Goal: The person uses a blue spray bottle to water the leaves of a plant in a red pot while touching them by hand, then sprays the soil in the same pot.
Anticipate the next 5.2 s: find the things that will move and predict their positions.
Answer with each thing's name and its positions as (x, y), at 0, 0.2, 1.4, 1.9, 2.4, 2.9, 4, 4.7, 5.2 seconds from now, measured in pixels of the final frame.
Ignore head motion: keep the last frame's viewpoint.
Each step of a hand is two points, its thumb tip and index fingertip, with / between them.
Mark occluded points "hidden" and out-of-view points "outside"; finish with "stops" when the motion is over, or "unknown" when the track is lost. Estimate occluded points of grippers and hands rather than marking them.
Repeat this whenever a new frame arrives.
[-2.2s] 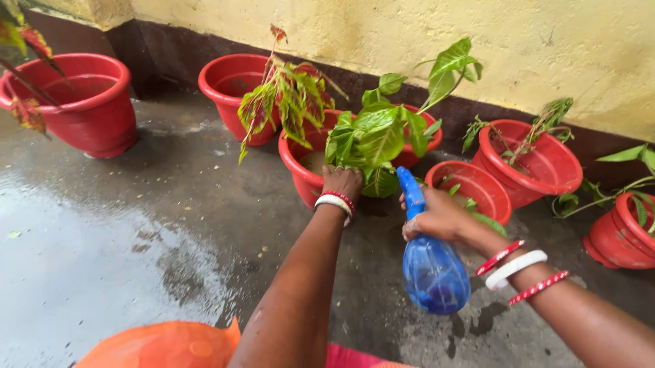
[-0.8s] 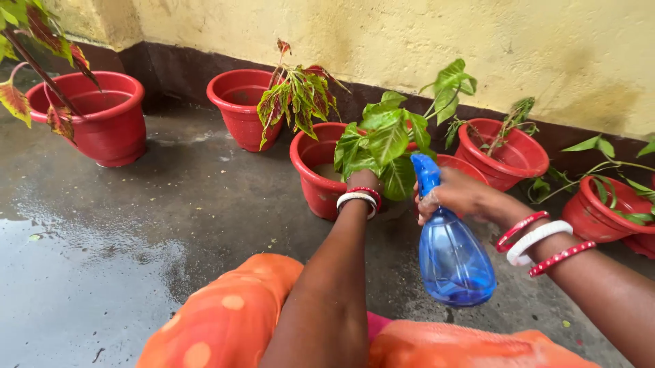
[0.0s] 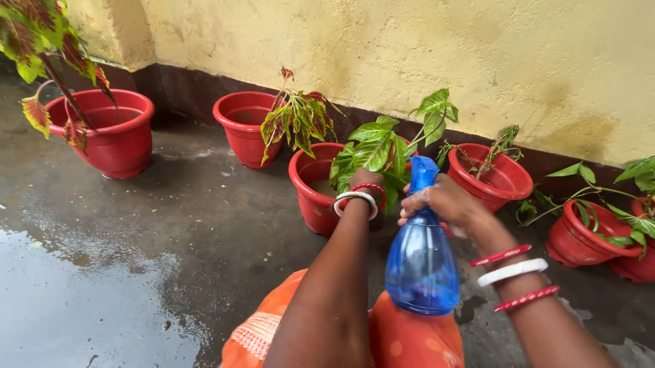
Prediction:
blue spray bottle: (423, 250) (411, 242) (400, 268) (406, 264) (408, 268) (403, 284) (402, 302) stops
left hand: (377, 177)/(372, 179) (382, 173)/(373, 174) (387, 160)/(382, 163) (383, 169)/(380, 169) (379, 176)/(377, 181) (375, 179)/(373, 183) (378, 200)/(370, 197) (380, 202)/(372, 199) (383, 202)/(375, 202)
right hand: (407, 202)/(406, 193) (399, 198)/(396, 186) (390, 228)/(399, 204) (393, 220)/(395, 222) (401, 220)/(399, 211) (392, 232)/(394, 211) (394, 251)/(393, 229) (394, 254)/(387, 245) (398, 254)/(390, 241)

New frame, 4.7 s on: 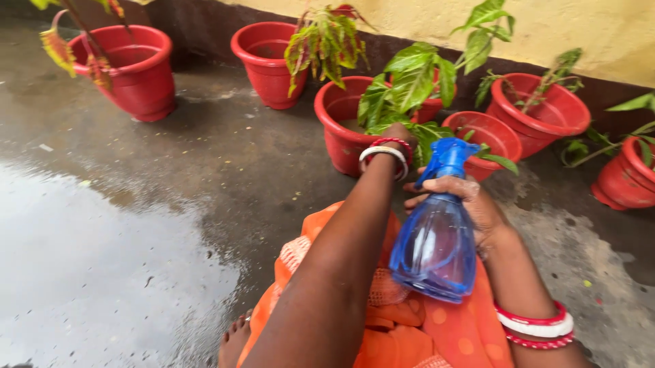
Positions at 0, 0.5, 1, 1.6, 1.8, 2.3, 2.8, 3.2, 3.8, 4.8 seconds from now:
blue spray bottle: (437, 233) (441, 233) (441, 238) (440, 239) (439, 239) (439, 240) (438, 239) (475, 214) (490, 200) (480, 191)
left hand: (412, 141)/(404, 138) (415, 140)/(407, 141) (415, 138)/(407, 136) (412, 141)/(405, 142) (413, 140)/(403, 140) (410, 142)/(403, 141) (410, 143)/(405, 143) (417, 136)/(411, 138) (414, 117)/(405, 123) (418, 120)/(410, 113)
right hand: (431, 184)/(423, 176) (434, 183)/(426, 172) (433, 185)/(423, 175) (436, 186)/(426, 170) (437, 187)/(427, 173) (435, 187)/(427, 175) (432, 186)/(424, 168) (449, 164)/(441, 162) (453, 151)/(456, 143) (450, 148)/(446, 140)

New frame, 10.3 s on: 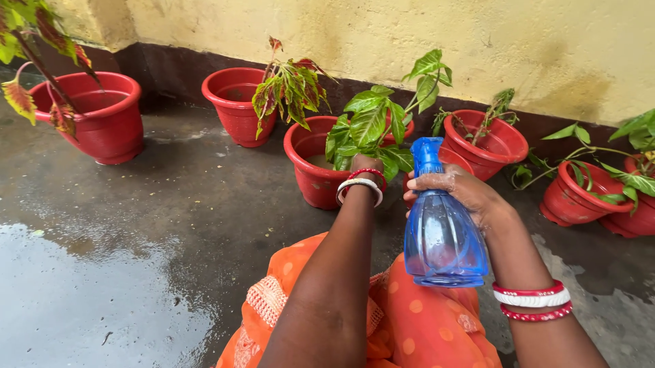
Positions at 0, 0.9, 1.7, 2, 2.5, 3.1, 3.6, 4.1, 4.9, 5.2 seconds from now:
blue spray bottle: (441, 226) (440, 227) (440, 229) (440, 228) (439, 229) (438, 227) (437, 233) (440, 215) (442, 206) (442, 206)
left hand: (376, 163)/(369, 165) (377, 167)/(372, 170) (378, 170)/(373, 171) (377, 169)/(363, 162) (381, 168)/(375, 149) (382, 168)/(374, 152) (378, 164)/(378, 158) stops
right hand: (414, 185)/(409, 179) (414, 185)/(409, 177) (410, 187)/(407, 179) (412, 185)/(409, 177) (412, 185)/(407, 178) (410, 186)/(410, 176) (411, 188)/(405, 185) (411, 176)/(412, 176) (418, 171)/(419, 171) (415, 172)/(413, 164)

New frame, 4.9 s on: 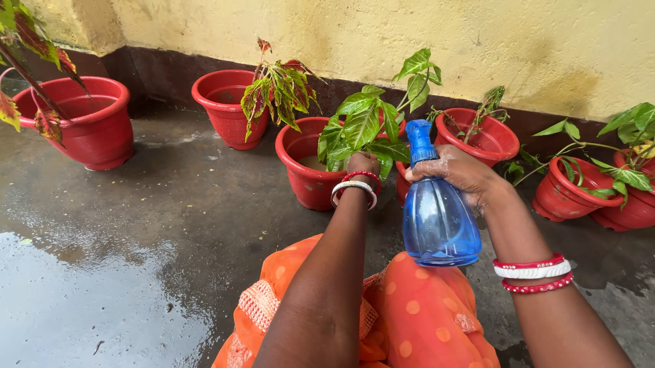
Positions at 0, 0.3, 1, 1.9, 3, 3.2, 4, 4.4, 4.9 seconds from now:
blue spray bottle: (436, 208) (436, 207) (439, 208) (463, 210) (460, 208) (459, 208) (454, 205) stops
left hand: (372, 165)/(374, 160) (373, 163)/(374, 158) (378, 155)/(375, 144) (379, 140)/(372, 143) (380, 144)/(374, 145) (380, 146)/(374, 148) stops
right hand: (411, 173)/(413, 173) (408, 174)/(406, 166) (413, 177)/(403, 165) (426, 174)/(413, 175) stops

